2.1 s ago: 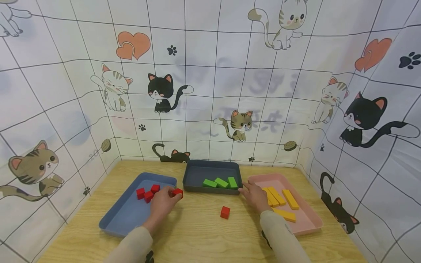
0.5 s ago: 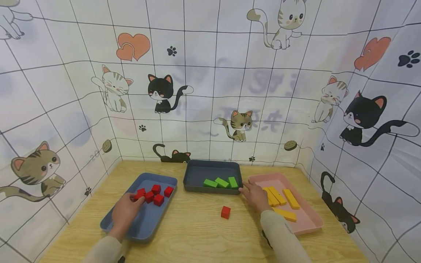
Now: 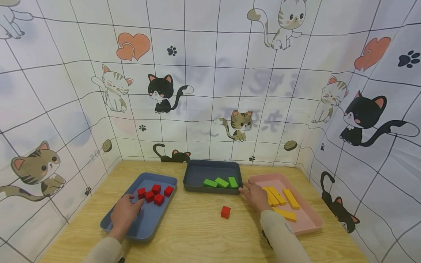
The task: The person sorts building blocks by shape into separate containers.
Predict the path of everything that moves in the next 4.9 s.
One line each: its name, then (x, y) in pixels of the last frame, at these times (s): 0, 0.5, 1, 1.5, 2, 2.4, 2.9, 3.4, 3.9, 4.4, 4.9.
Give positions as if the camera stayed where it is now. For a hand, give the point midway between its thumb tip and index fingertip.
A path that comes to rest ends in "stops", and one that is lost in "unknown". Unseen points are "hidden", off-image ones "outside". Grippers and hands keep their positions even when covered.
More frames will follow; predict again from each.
left hand: (139, 200) (143, 196) (154, 191) (167, 189) (179, 188) (191, 191) (202, 195) (212, 199) (223, 204) (227, 207) (229, 211)

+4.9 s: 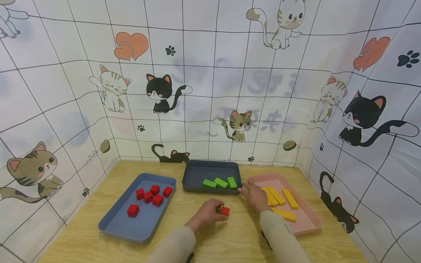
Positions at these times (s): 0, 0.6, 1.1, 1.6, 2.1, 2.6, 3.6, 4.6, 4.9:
red cube block: (225, 212) (225, 214) (224, 212) (220, 208) (215, 204) (206, 200) (183, 192) (161, 192) (157, 195)
left hand: (229, 212) (227, 214) (227, 214) (222, 210) (217, 205) (209, 201) (186, 192) (165, 193) (160, 197)

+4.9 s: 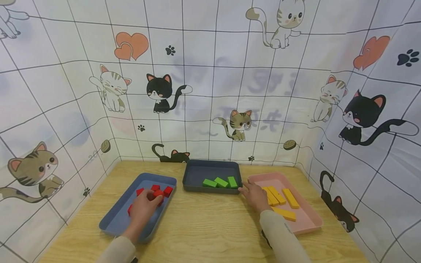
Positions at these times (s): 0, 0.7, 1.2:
red cube block: (157, 194) (149, 200) (154, 211)
left hand: (160, 196) (152, 200) (152, 200)

